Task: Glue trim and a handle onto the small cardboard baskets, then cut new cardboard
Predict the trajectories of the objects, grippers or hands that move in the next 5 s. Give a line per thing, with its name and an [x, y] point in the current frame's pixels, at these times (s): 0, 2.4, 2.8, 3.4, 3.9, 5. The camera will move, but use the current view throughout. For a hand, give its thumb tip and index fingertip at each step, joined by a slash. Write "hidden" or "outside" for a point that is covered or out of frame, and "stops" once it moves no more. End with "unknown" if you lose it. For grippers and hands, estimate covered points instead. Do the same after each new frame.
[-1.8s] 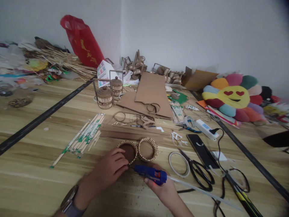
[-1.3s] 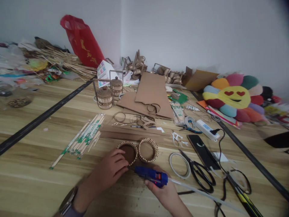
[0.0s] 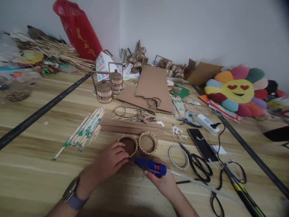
right hand: [143, 170]/[147, 166] [145, 172]/[150, 171] [144, 172]/[149, 169] stops

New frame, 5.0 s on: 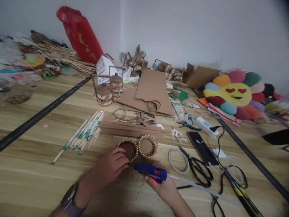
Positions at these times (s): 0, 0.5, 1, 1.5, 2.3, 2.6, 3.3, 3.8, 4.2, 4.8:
blue hot glue gun: [152, 171] [152, 171] [152, 172] [151, 172] [152, 173] [152, 173] [152, 175] [152, 177] [151, 179] [155, 175]

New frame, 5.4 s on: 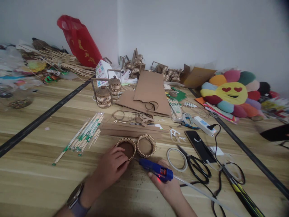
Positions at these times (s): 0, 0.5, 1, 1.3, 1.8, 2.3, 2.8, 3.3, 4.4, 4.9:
blue hot glue gun: [157, 169] [156, 169] [156, 170] [156, 170] [155, 170] [155, 169] [157, 168] hidden [154, 169] [151, 169]
left hand: [127, 160]/[128, 164] [125, 159]/[127, 163] [123, 159]/[126, 160] [123, 159]/[127, 161] [123, 158]/[127, 160] [118, 157]/[125, 152] [113, 148]/[112, 144] [112, 147]/[111, 146] [122, 152]/[121, 149] [124, 153]/[123, 152]
right hand: [149, 169]/[156, 176] [148, 170]/[155, 175] [149, 170]/[154, 173] [148, 170]/[155, 175] [148, 171]/[154, 174] [147, 171]/[153, 174] [149, 171]/[153, 168] unknown

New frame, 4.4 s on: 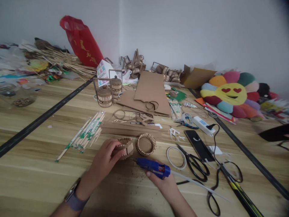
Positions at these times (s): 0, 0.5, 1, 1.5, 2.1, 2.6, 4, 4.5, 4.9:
blue hot glue gun: [154, 167] [151, 166] [151, 166] [161, 160] [161, 164] [159, 166] [156, 168] [156, 167] [164, 159]
small round cardboard basket with stick trim: [123, 148] [124, 148] [123, 146] [133, 154] [135, 159] [133, 159] stops
left hand: [122, 149]/[122, 147] [125, 151]/[124, 150] [122, 148]/[123, 147] [128, 158]/[130, 152] [135, 167]/[136, 164] [138, 175]/[142, 171] [138, 171]/[143, 162] [138, 170]/[142, 163] [134, 167]/[138, 164]
right hand: [146, 171]/[148, 168] [142, 169]/[143, 166] [143, 170]/[145, 166] [148, 161]/[148, 157] [146, 164]/[148, 159] [147, 165]/[148, 160] [143, 167]/[144, 163] [143, 168]/[145, 165] [153, 160]/[153, 162]

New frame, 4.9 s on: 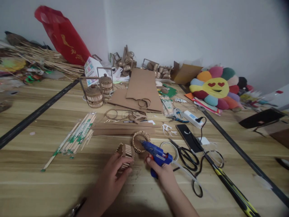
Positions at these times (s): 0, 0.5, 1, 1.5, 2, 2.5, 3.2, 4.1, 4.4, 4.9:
blue hot glue gun: [157, 155] [154, 157] [154, 157] [154, 158] [154, 158] [153, 159] [154, 158] [153, 159] stops
small round cardboard basket with stick trim: [126, 157] [122, 155] stops
left hand: [128, 166]/[132, 163] [126, 164]/[129, 166] [124, 162]/[129, 157] [124, 162]/[129, 160] [125, 163]/[129, 159] [125, 163]/[129, 162] [124, 163]/[130, 160] [125, 163]/[129, 163] [125, 164]/[128, 164] [125, 165]/[127, 161]
right hand: [146, 157]/[147, 158] [147, 162]/[149, 165] [148, 164]/[149, 167] [147, 165]/[148, 167] [147, 165]/[149, 168] [147, 167]/[149, 168] [148, 165]/[150, 167] [147, 168]/[149, 167] [147, 166]/[150, 169] [146, 170]/[150, 171]

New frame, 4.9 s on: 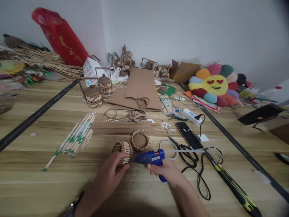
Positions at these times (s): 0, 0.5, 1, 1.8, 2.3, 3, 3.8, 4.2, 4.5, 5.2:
left hand: [124, 163]/[127, 159] [124, 162]/[127, 160] [124, 162]/[126, 161] [124, 162]/[125, 161] [123, 162]/[125, 162] [124, 162]/[125, 162] [123, 160]/[122, 161] [121, 161]/[118, 163] [120, 160]/[117, 162] [118, 157]/[114, 160]
right hand: [145, 167]/[150, 168] [146, 165]/[151, 167] [145, 165]/[149, 166] [143, 166]/[146, 165] [143, 167]/[144, 165] stops

